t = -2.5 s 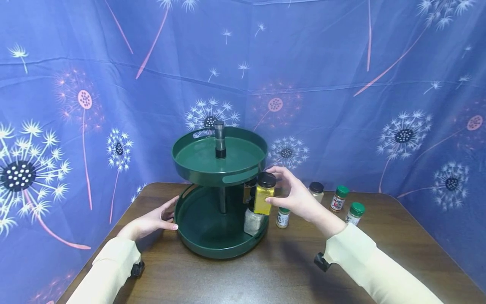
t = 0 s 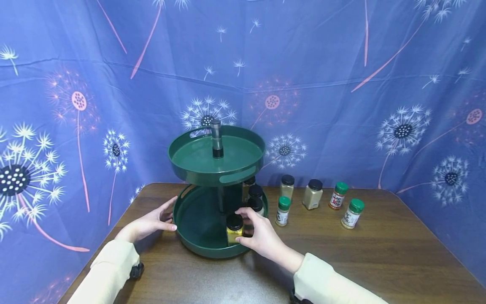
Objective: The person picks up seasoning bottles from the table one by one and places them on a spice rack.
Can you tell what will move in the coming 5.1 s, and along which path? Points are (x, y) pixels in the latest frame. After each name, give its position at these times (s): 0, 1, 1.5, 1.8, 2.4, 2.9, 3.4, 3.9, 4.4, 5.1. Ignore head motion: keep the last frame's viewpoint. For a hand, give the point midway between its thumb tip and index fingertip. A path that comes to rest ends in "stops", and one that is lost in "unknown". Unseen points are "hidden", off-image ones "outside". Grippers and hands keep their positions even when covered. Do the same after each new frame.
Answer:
right hand: (240, 228) (256, 217) (269, 213) (271, 219) (271, 222) (268, 222) (267, 222) (268, 220) (269, 221) (263, 227)

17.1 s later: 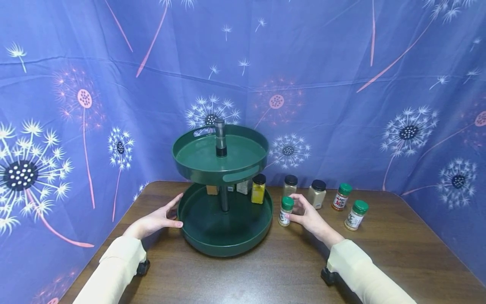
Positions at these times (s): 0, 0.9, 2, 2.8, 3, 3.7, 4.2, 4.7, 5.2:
small white-label bottle with green cap: (286, 211) (286, 206) (276, 185) (268, 190) (266, 192) (266, 200) stops
right hand: (292, 208) (293, 204) (282, 180) (273, 185) (273, 188) (272, 196) (272, 199) (275, 194) (282, 186)

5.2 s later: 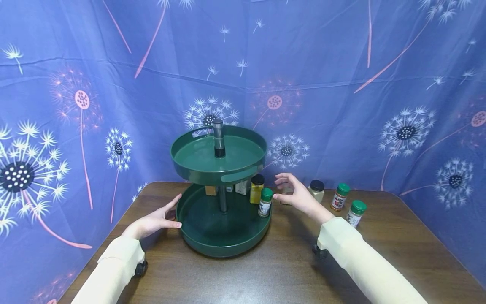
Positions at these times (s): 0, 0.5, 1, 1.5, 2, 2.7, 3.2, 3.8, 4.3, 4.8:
right hand: (281, 186) (296, 180) (316, 179) (341, 180) (356, 190) (365, 199) (364, 207) (364, 212) (363, 213) (359, 212)

